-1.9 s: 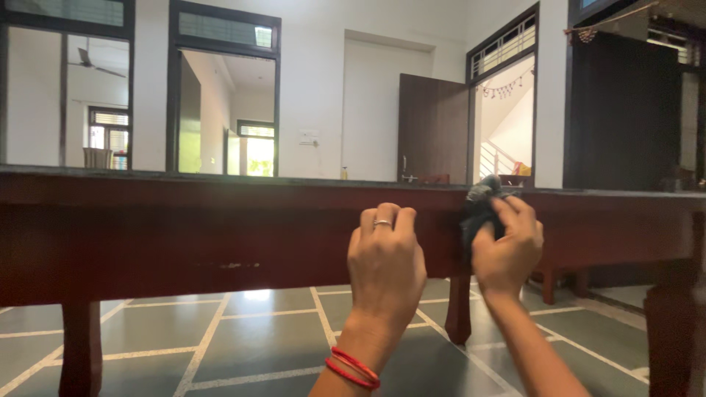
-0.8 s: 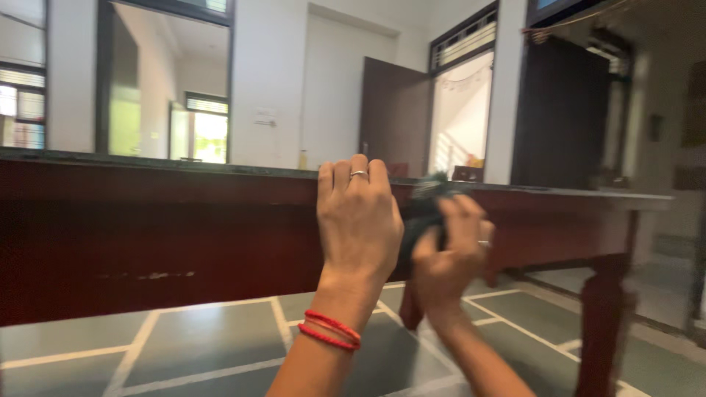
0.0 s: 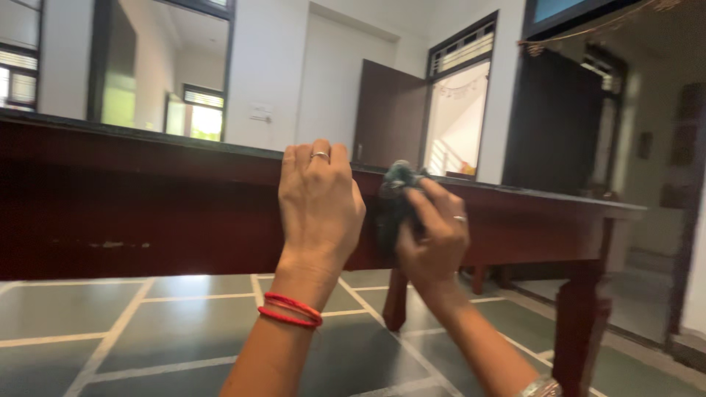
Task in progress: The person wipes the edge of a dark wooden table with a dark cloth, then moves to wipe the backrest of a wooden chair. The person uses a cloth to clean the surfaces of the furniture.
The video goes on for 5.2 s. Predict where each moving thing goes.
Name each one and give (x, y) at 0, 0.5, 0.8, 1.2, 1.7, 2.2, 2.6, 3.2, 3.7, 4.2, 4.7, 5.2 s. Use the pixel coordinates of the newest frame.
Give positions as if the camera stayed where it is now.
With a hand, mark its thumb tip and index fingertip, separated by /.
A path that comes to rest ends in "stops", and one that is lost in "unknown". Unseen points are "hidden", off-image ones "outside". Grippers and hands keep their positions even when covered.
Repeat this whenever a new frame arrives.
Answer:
dark teal cloth: (397, 201) (347, 195) (332, 193) (436, 192) (440, 197) (423, 198) (428, 222) (440, 223) (436, 225) (409, 233) (410, 219) (439, 208)
left hand: (344, 171)/(341, 159) (253, 166)/(254, 149) (252, 174)/(246, 147) (260, 180)/(247, 158) (369, 183)/(363, 170) (401, 175)/(396, 178) (389, 169)/(386, 175) (396, 184)/(403, 169) (380, 203)/(382, 189) (404, 216)/(399, 205) (409, 227)/(401, 211) (419, 230)/(413, 210)
right hand: (414, 220)/(412, 193) (356, 210)/(356, 181) (351, 198)/(334, 177) (443, 202)/(432, 184) (445, 211)/(443, 192) (427, 222)/(421, 209) (438, 229)/(433, 223) (449, 230)/(447, 212) (446, 231)/(444, 211) (425, 252)/(419, 226) (407, 251)/(405, 229) (443, 228)/(446, 199)

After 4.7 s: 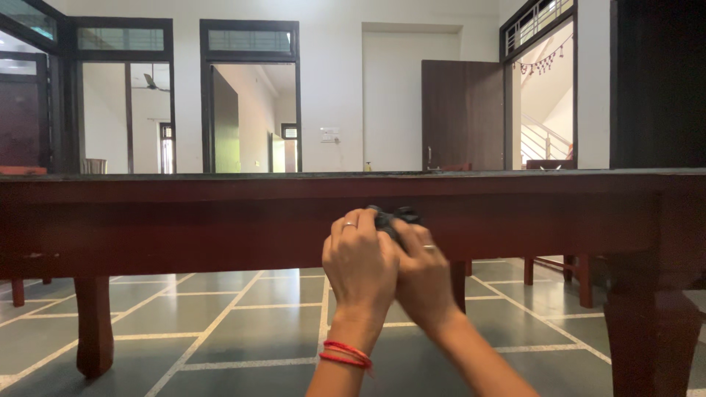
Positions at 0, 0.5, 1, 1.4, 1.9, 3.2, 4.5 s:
dark teal cloth: (395, 223) (428, 208) (414, 199) (482, 200) (491, 201) (448, 231) (440, 224)
left hand: (379, 231)/(371, 214) (388, 234)/(382, 212) (398, 233)/(387, 208) (392, 232)/(384, 210) (392, 231)/(386, 209) (399, 243)/(391, 217) (431, 257)/(423, 228)
right hand: (395, 259)/(388, 234) (436, 230)/(433, 197) (413, 230)/(414, 201) (488, 222)/(480, 191) (496, 221)/(486, 191) (458, 254)/(452, 226) (444, 265)/(440, 235)

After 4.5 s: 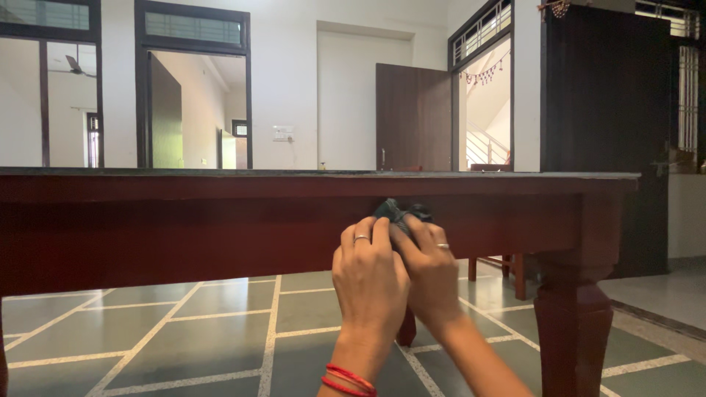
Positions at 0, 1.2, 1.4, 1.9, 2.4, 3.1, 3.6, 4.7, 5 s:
dark teal cloth: (397, 216) (461, 203) (533, 189) (545, 194) (516, 205) (537, 217) (520, 212) (528, 213) (555, 230)
left hand: (388, 249)/(381, 219) (446, 218)/(448, 191) (440, 220)/(444, 193) (438, 222)/(433, 198) (454, 237)/(449, 200) (442, 234)/(445, 209) (455, 240)/(460, 213) (478, 250)/(484, 222) (491, 255)/(501, 228)
right hand: (402, 257)/(398, 227) (482, 221)/(472, 194) (537, 209)/(538, 181) (549, 211)/(550, 181) (519, 213)/(529, 184) (544, 224)/(550, 200) (531, 217)/(531, 194) (536, 216)/(540, 197) (560, 234)/(567, 216)

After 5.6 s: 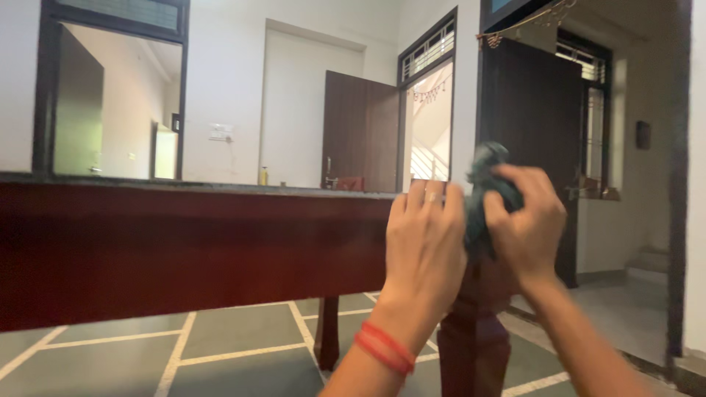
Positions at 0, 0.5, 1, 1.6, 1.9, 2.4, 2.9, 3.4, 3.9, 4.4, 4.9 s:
dark teal cloth: (485, 196) (430, 77) (434, 64) outside outside outside (526, 17) (468, 47) (409, 69) (376, 92) (359, 118)
left hand: (444, 227)/(453, 204) (437, 119)/(427, 93) (421, 92)/(417, 66) (483, 3)/outside outside outside (516, 23)/(504, 11) (461, 50)/(453, 42) (401, 72)/(398, 63) (367, 90)/(368, 86) (353, 116)/(352, 114)
right hand: (494, 196)/(496, 176) (427, 94)/(429, 81) (425, 70)/(426, 60) outside outside outside (530, 12)/(516, 6) (469, 42)/(461, 35) (410, 66)/(404, 60) (376, 89)/(373, 84) (357, 117)/(356, 112)

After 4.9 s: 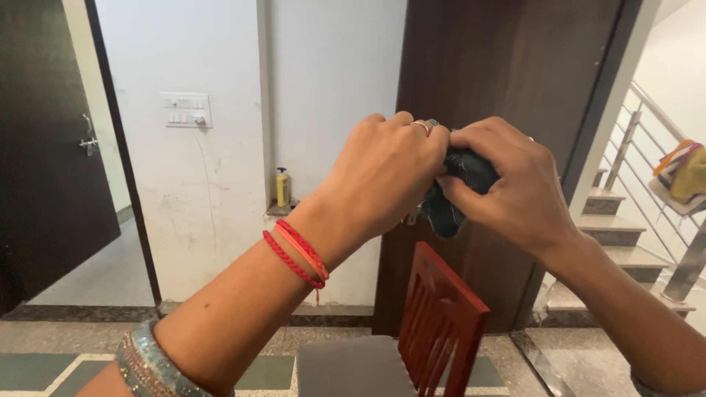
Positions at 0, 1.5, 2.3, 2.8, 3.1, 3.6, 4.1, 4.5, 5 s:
dark teal cloth: (455, 182) (470, 262) (456, 272) (459, 276) (464, 278) (461, 280) (454, 277) (460, 285) (459, 288)
left hand: (424, 165)/(421, 156) (432, 230)/(435, 224) (453, 289)/(465, 281) (457, 291)/(467, 284) (456, 293)/(466, 284) (453, 293)/(462, 284) (448, 292)/(456, 284) stops
right hand: (446, 180)/(446, 147) (471, 262)/(474, 249) (461, 275)/(460, 264) (463, 282)/(461, 270) (466, 284)/(465, 272) (463, 286)/(463, 275) (458, 283)/(456, 272) (466, 295)/(464, 279) (463, 298)/(461, 281)

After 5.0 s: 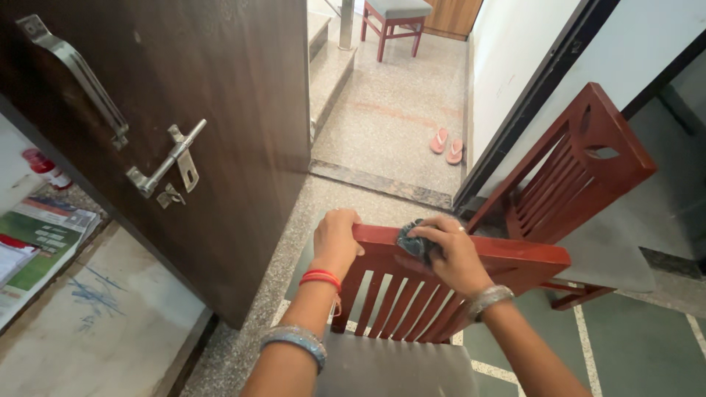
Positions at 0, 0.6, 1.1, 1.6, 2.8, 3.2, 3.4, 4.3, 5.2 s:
dark teal cloth: (415, 241) (421, 241) (432, 240) (436, 237) (442, 225) (449, 226) (475, 225) (482, 231) (487, 233)
left hand: (360, 250)/(355, 223) (362, 248)/(360, 227) (357, 240)/(360, 228) (351, 236)/(353, 225) (423, 248)/(411, 197) (423, 261)/(407, 202) (423, 269)/(403, 205) (409, 272)/(400, 212) (401, 264)/(395, 210)
right hand: (435, 250)/(410, 231) (437, 248)/(419, 233) (447, 250)/(429, 233) (451, 243)/(435, 228) (438, 243)/(437, 221) (450, 234)/(448, 220) (480, 235)/(474, 218) (491, 244)/(485, 229) (496, 246)/(485, 233)

